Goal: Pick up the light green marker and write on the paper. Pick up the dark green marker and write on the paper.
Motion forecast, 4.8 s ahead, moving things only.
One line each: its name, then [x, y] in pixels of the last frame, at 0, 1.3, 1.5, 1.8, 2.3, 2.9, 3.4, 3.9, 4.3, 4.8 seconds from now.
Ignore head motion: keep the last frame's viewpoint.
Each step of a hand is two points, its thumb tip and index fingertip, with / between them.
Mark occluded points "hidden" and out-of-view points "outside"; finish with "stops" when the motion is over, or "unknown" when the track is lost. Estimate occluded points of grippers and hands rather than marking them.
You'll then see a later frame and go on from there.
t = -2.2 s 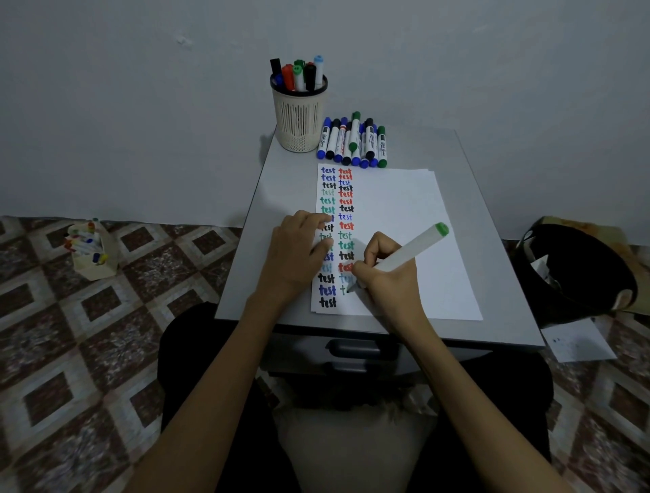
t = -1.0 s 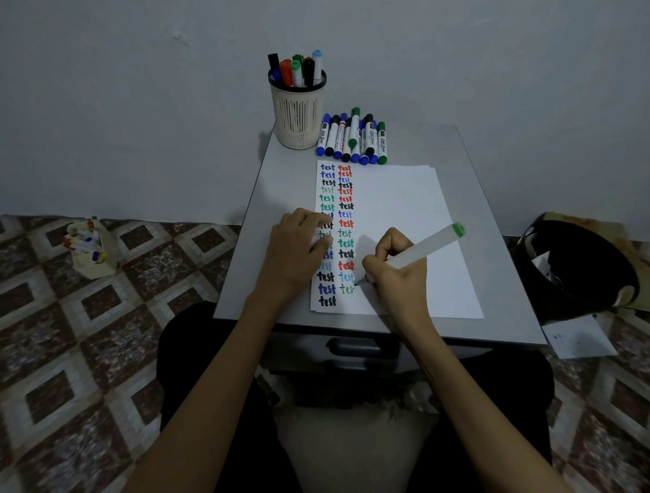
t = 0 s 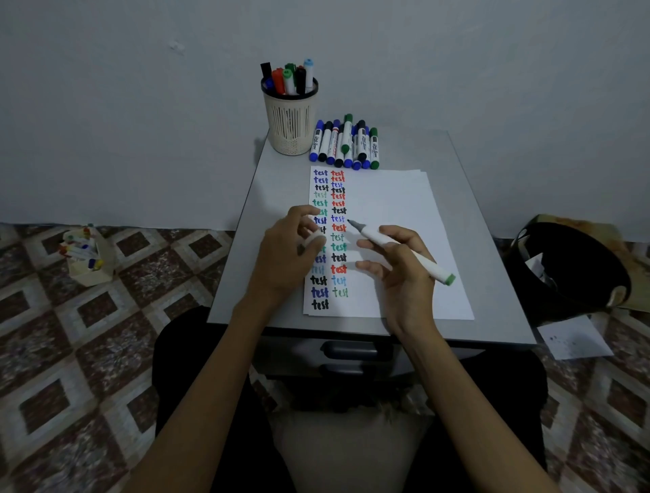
light green marker: [401, 252] [371, 246] [363, 227] [334, 219] [340, 80] [312, 47] [263, 65] stops
light green marker's cap: [310, 234] [311, 240] [306, 226] [287, 212] [327, 57] [312, 24] [256, 54] stops
dark green marker: [374, 148] [374, 148] [374, 148] [374, 148] [374, 148] [374, 148] [374, 148] [382, 133] [371, 158] [367, 220]
dark green marker cap: [374, 132] [374, 132] [374, 132] [374, 132] hidden hidden hidden [377, 125] [336, 154] [330, 183]
left hand: [323, 234]/[317, 212] [319, 247]/[319, 232] [316, 233]/[314, 223] [299, 222]/[296, 207] [319, 225]/[303, 194] [320, 224]/[309, 214] [318, 227]/[308, 201] [319, 229]/[309, 200] [327, 224]/[302, 187] [337, 238]/[332, 230]
right hand: [381, 242]/[378, 230] [353, 238]/[366, 242] [350, 223]/[357, 222] [347, 231]/[345, 219] [349, 108]/[348, 96] [314, 75]/[317, 63] [372, 128]/[374, 126] [382, 142]/[390, 140] [384, 171]/[375, 166] [333, 223]/[340, 222]

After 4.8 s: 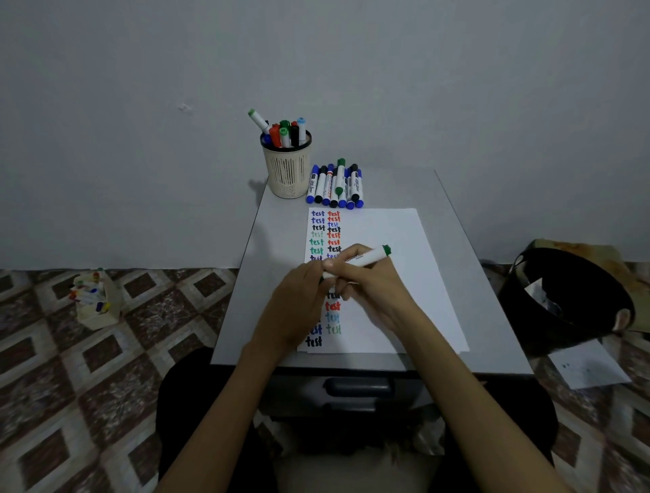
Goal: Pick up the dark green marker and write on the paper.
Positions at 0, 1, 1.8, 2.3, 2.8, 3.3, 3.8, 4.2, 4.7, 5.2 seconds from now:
dark green marker: [355, 262] [381, 282] [359, 318] [369, 312] [368, 313] [377, 312] [371, 307] [405, 306] [387, 287] [375, 291]
dark green marker cap: [324, 223] [314, 282] [311, 290] [310, 292] [310, 292] [310, 292] [303, 297] [297, 302] [321, 280] [331, 289]
left hand: [332, 276]/[328, 269] [322, 280]/[325, 274] [317, 281]/[322, 275] [319, 281]/[323, 275] [319, 282]/[322, 276] [320, 283]/[322, 276] [321, 283]/[323, 275] [298, 290]/[308, 278] [325, 288]/[330, 272] [335, 298]/[338, 281]
right hand: [327, 263]/[334, 261] [349, 279]/[355, 278] [330, 324]/[343, 323] [334, 321]/[351, 322] [336, 320]/[353, 322] [342, 314]/[359, 321] [343, 318]/[360, 319] [366, 283]/[391, 298] [388, 289]/[392, 286] [377, 297]/[373, 282]

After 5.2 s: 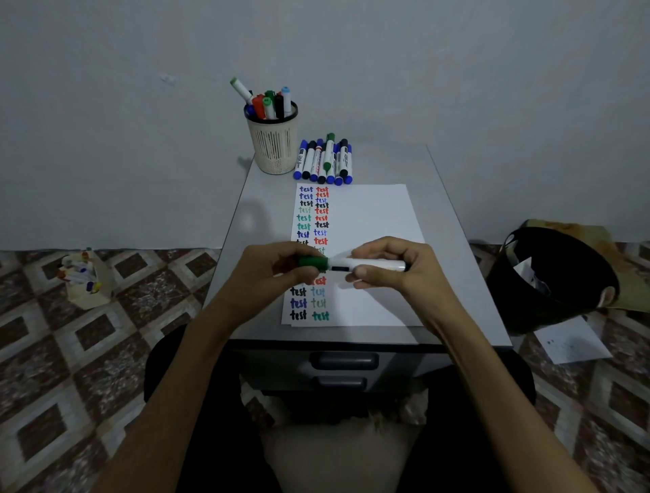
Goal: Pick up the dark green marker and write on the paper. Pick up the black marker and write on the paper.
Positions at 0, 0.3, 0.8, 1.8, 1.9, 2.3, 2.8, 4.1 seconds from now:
dark green marker: [357, 264] [350, 254] [347, 243] [323, 134] [321, 96] [291, 73] [295, 108] [295, 108]
dark green marker cap: [314, 263] [307, 251] [309, 236] [329, 107] [329, 71] [294, 51] [295, 107] [295, 107]
black marker: [343, 159] [343, 159] [343, 159] [343, 159] [343, 159] [343, 159] [343, 159] [338, 219]
black marker cap: [343, 143] [343, 143] [343, 143] hidden hidden hidden hidden [309, 240]
left hand: [316, 272]/[320, 255] [310, 258]/[317, 241] [312, 244]/[320, 226] [303, 233]/[297, 210] [303, 233]/[297, 209] [303, 232]/[296, 206] [304, 230]/[297, 207] [318, 230]/[314, 216]
right hand: [358, 271]/[355, 255] [350, 254]/[344, 246] [344, 248]/[344, 238] [322, 132]/[333, 83] [322, 99]/[331, 55] [294, 77]/[295, 37] [335, 129]/[342, 117] [334, 215]/[337, 205]

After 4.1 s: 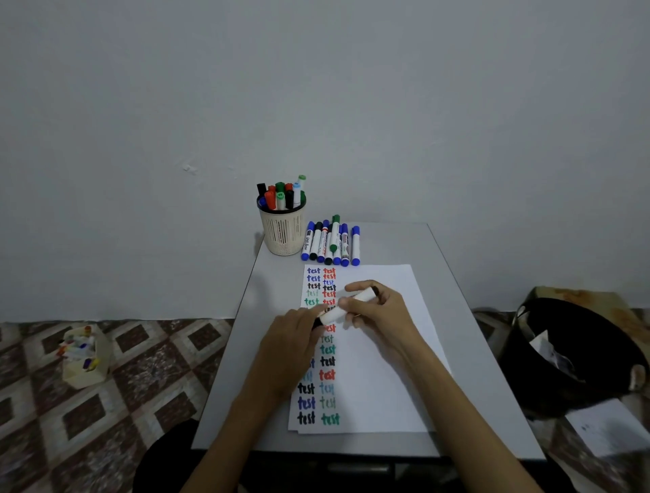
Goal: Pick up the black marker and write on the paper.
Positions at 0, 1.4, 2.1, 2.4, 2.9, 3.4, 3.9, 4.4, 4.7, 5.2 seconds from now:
black marker: [345, 307] [343, 318] [433, 275] [415, 276] [411, 241] [392, 251] [366, 254] [363, 252] stops
black marker cap: [316, 323] [307, 344] [291, 323] [304, 319] [307, 294] [315, 282] stops
left hand: [326, 321]/[321, 304] [328, 336]/[328, 329] [304, 315]/[298, 322] [317, 315]/[316, 315] [320, 289]/[319, 287] [325, 279]/[322, 273] [323, 281]/[318, 277] [323, 281]/[319, 272] stops
right hand: [341, 304]/[345, 293] [320, 322]/[339, 315] [420, 269]/[414, 262] [403, 276]/[399, 265] [399, 239]/[404, 222] [367, 251]/[373, 249] [340, 255]/[348, 253] [340, 259]/[350, 256] stops

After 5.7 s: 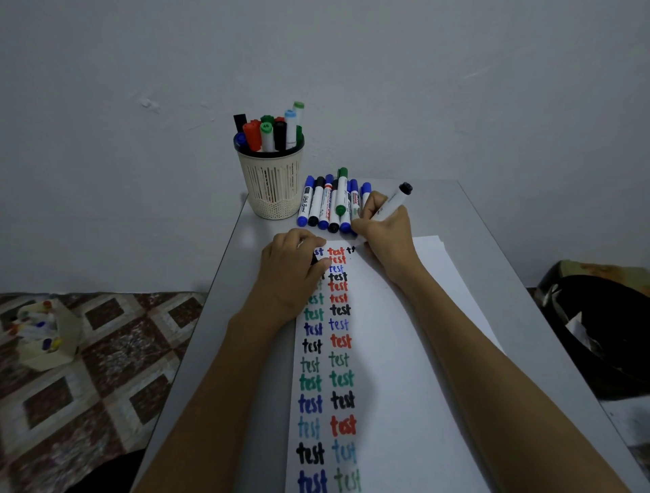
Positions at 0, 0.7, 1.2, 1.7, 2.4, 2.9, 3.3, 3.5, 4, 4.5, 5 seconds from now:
black marker: [384, 213] [388, 213] [388, 212] [411, 208] [377, 213] [345, 221] [342, 229] [343, 228] [350, 224] [327, 68] [296, 131]
black marker cap: [315, 259] [314, 260] [314, 259] [306, 242] [298, 227] [302, 228] [301, 232] [302, 231] [326, 220] [344, 30] [296, 128]
left hand: [327, 254]/[323, 236] [326, 254]/[322, 232] [327, 253]/[322, 233] [327, 233]/[327, 218] [307, 234]/[306, 212] [309, 233]/[309, 217] [311, 236]/[311, 222] [310, 236]/[311, 220] [321, 242]/[311, 210] [318, 251]/[319, 231] [317, 252]/[317, 232]
right hand: [349, 225]/[367, 222] [355, 223]/[373, 219] [358, 222]/[372, 218] [375, 188]/[391, 197] [374, 214]/[383, 207] [345, 221]/[356, 214] [344, 226]/[348, 223] [344, 222]/[347, 221] [339, 232]/[333, 215] [337, 58]/[358, 6] [303, 110]/[293, 129]

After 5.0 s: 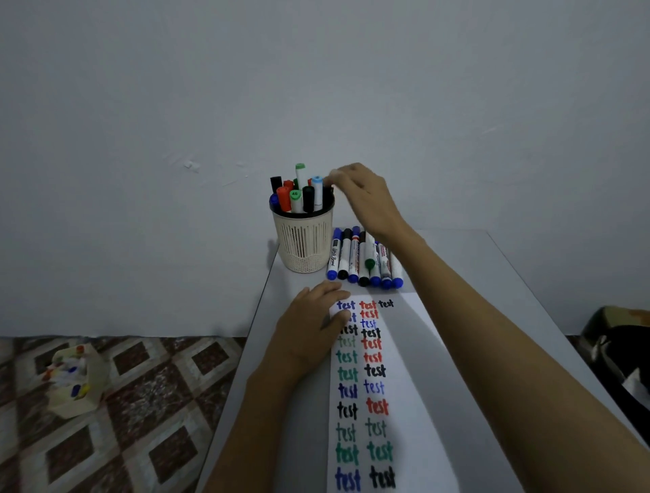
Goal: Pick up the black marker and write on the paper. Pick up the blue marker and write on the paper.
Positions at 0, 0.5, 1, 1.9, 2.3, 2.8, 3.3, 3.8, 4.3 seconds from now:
blue marker: [396, 266] [397, 262] [379, 282] [435, 256] [428, 274] [415, 279] [416, 278] [419, 278] [422, 278]
blue marker cap: [394, 241] [393, 241] [346, 287] [331, 304] hidden hidden hidden hidden hidden
left hand: [349, 308]/[348, 286] [347, 307]/[347, 286] [364, 291]/[337, 237] [357, 296]/[353, 278] [354, 312]/[354, 297] stops
right hand: [335, 174]/[325, 190] [390, 250]/[399, 250] [378, 281]/[381, 268] [399, 250]/[409, 247] [380, 283]/[402, 281] [374, 290]/[392, 287] [375, 293]/[393, 289] [377, 291]/[393, 288] [382, 289]/[400, 286]

